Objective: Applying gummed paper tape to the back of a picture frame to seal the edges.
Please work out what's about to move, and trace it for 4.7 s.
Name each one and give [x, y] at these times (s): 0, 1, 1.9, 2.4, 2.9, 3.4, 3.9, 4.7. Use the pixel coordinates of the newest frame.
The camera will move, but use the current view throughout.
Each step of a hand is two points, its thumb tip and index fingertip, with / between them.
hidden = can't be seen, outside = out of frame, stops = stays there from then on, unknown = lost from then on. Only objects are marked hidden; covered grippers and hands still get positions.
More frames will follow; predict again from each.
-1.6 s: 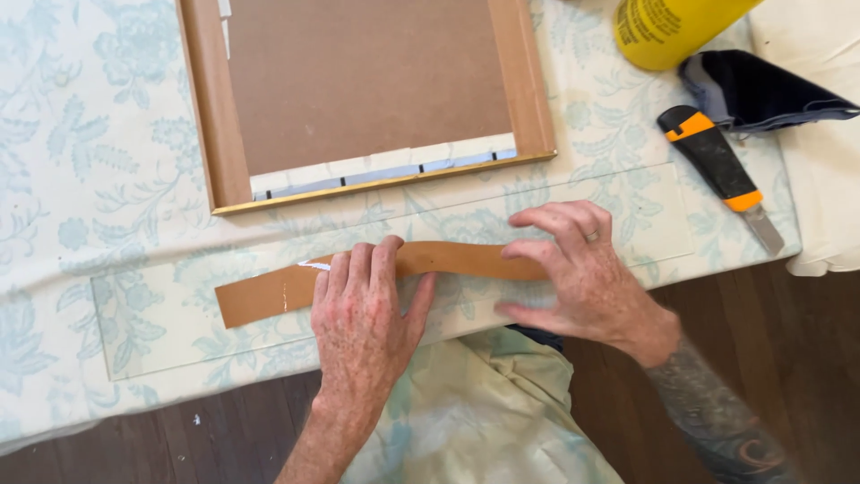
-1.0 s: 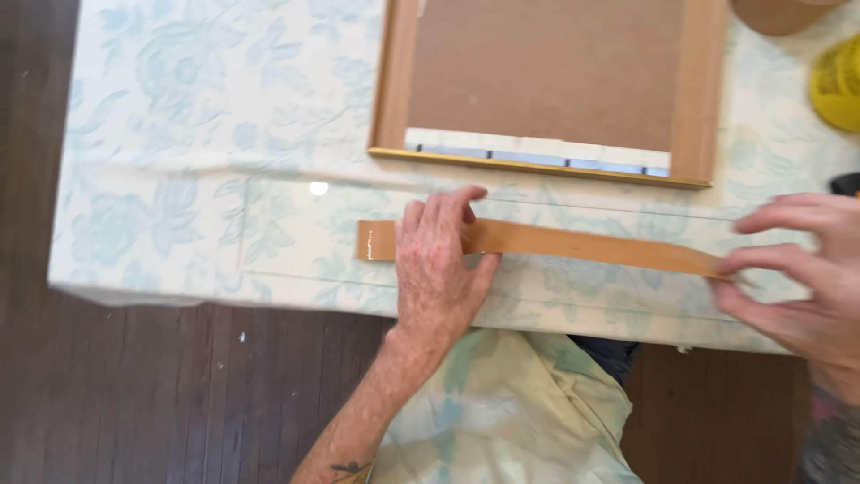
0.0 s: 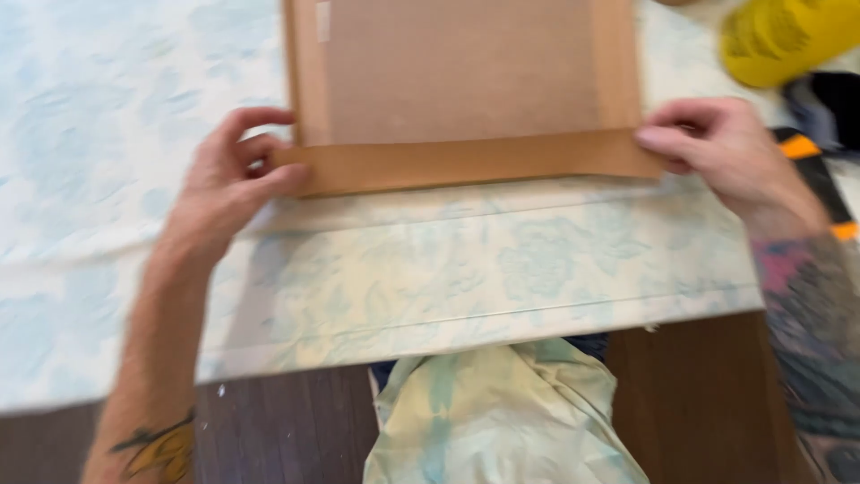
strip of brown gummed paper tape: [470, 160] [461, 169] [461, 169] [466, 167] [477, 165] [464, 175] [462, 176] [484, 170]
left hand: [307, 176]/[298, 124] [306, 182]/[299, 134] [309, 182]/[301, 136] [306, 182]/[298, 131] [315, 182]/[310, 135] [310, 184]/[307, 140] [307, 188]/[306, 142] [311, 193]/[304, 146]
right hand: [639, 139]/[638, 136] [620, 147]/[623, 144] [624, 173]/[625, 137] [646, 157]/[673, 131] [645, 171]/[668, 138] unknown

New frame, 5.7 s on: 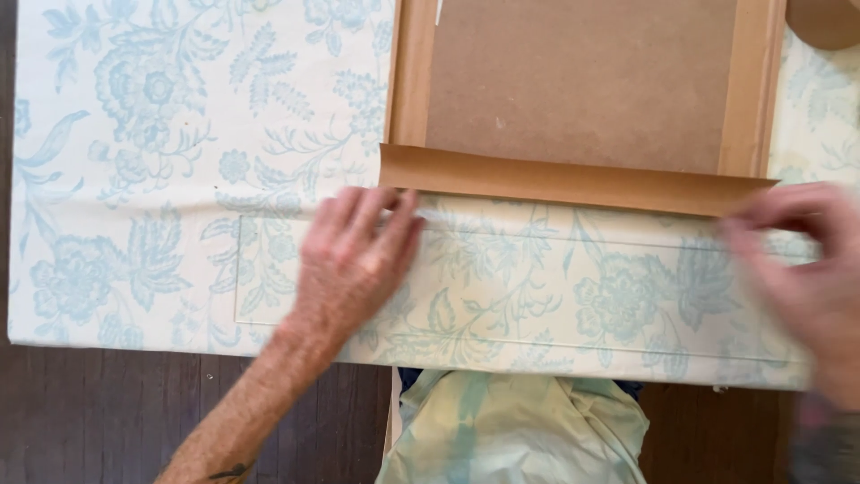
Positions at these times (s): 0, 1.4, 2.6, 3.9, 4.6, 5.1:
left hand: [418, 212]/[408, 190] [552, 243]/[549, 191] [389, 173]/[375, 120] [370, 77]/[378, 42] [386, 81]/[379, 49] [392, 236]/[391, 174]
right hand: [718, 228]/[743, 215] [604, 256]/[611, 215] [810, 202]/[835, 148] unknown

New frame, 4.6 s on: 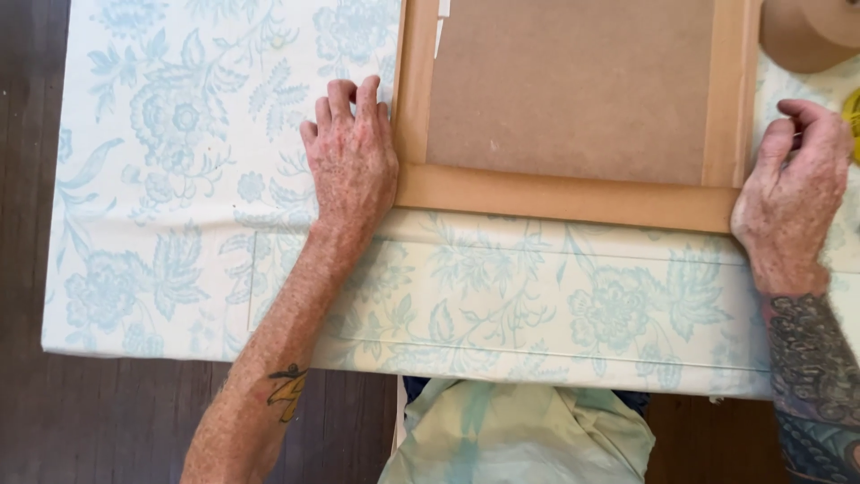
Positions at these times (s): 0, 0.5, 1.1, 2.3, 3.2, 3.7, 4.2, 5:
strip of brown gummed paper tape: [567, 199] [563, 193] [560, 193] [550, 200] [550, 196] [532, 198] [553, 197] [568, 189]
left hand: [381, 109]/[375, 81] [386, 250]/[385, 193] [387, 250]/[386, 194] [371, 110]/[362, 83] [387, 97]/[390, 65] [388, 94]/[390, 66] [386, 97]/[387, 70] [390, 87]/[366, 53]
right hand: [790, 120]/[787, 104] [448, 279]/[419, 233] [534, 274]/[535, 207] [800, 123]/[804, 103] [790, 123]/[784, 101] [798, 105]/[791, 93] [793, 115]/[792, 98] [787, 113]/[790, 94]

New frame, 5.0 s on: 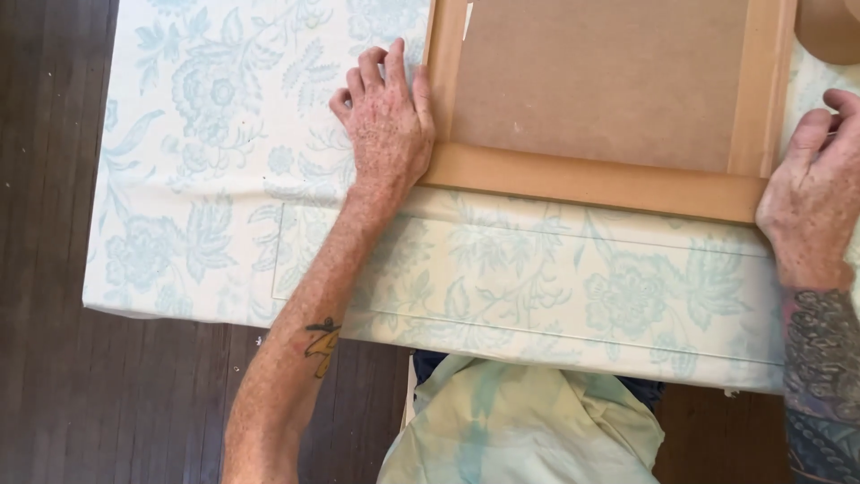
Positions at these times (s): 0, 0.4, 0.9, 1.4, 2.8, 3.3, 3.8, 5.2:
strip of brown gummed paper tape: [591, 183] [581, 186] [582, 198] stops
black and orange utility knife: outside outside outside outside [639, 261] [448, 262] [423, 255] [429, 258]
left hand: [420, 77]/[398, 44] [394, 70]/[377, 41] outside/[853, 426] outside [414, 189]/[406, 154] [414, 189]/[409, 151] [415, 188]/[413, 151] [414, 177]/[407, 143]
right hand: [824, 112]/[828, 93] [829, 123]/[843, 98] outside outside [691, 254]/[686, 250] [419, 263]/[442, 247] [397, 253]/[419, 235] [405, 255]/[423, 233]

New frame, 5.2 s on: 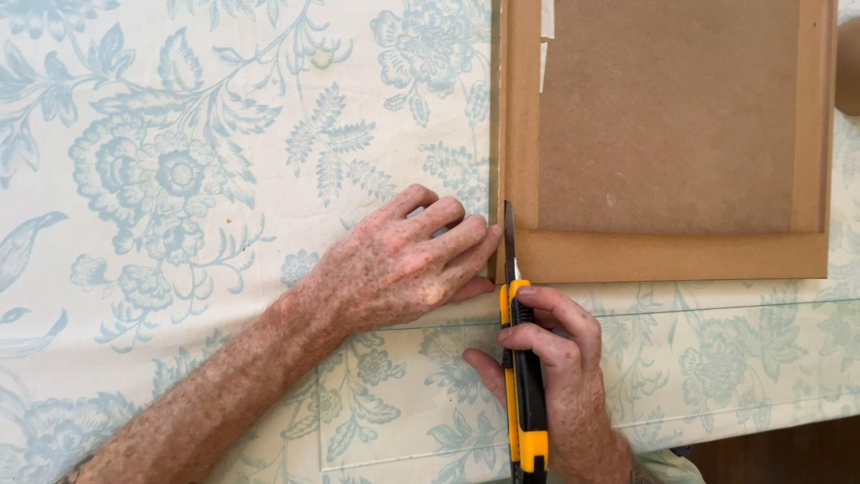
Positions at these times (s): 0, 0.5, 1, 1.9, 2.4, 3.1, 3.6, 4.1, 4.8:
black and orange utility knife: [523, 363] [516, 363] [520, 383] [572, 459] outside outside outside outside outside
left hand: [504, 270]/[492, 227] [505, 269]/[488, 228] [496, 268]/[488, 231] [488, 281]/[497, 231] outside/[835, 257] [827, 246]/[813, 221] [821, 239]/[784, 222] [809, 239]/[781, 218] [818, 241]/[788, 215]
right hand: [473, 353]/[513, 335] [473, 356]/[507, 339] [470, 378]/[508, 359] outside/[565, 460] outside [856, 370]/outside [857, 342]/outside outside [832, 323]/outside

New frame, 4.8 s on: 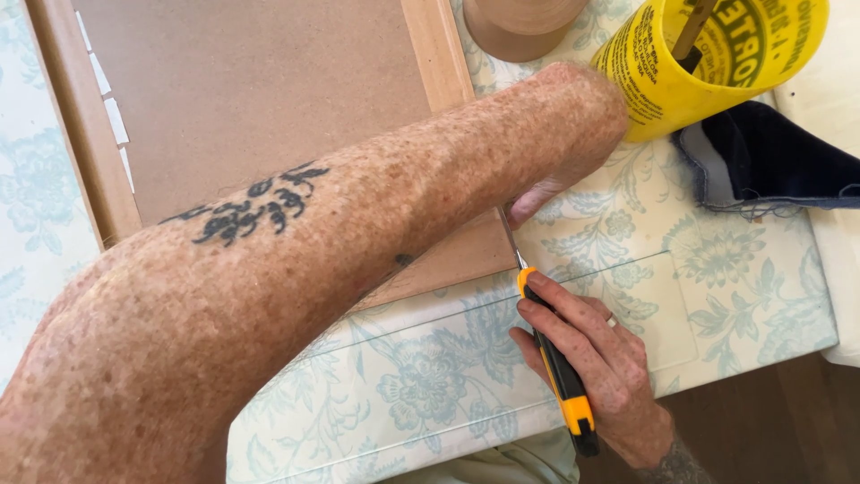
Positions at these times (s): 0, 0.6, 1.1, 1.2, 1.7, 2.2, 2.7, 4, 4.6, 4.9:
strip of brown gummed paper tape: [390, 289] [390, 289] [390, 289] [390, 289] [390, 289] [390, 289] [390, 289] [350, 281] [343, 281] [335, 284]
black and orange utility knife: [550, 339] [548, 352] [559, 385] [562, 394] [572, 412] outside [727, 243] [733, 232] stops
left hand: [506, 228]/[533, 185] [505, 232]/[532, 188] [505, 234]/[540, 186] [506, 235]/[542, 187] [502, 231]/[545, 178] [532, 204]/[577, 180] [130, 375]/[103, 348] [177, 361]/[163, 377] [166, 366]/[150, 380] [163, 369]/[147, 382]
right hand: [513, 326]/[522, 301] [510, 343]/[522, 317] [518, 378]/[534, 348] [520, 387]/[536, 358] [521, 415]/[549, 377] outside [714, 262]/[727, 210] [520, 268]/[521, 262] [419, 301]/[420, 290] [323, 328]/[326, 324]

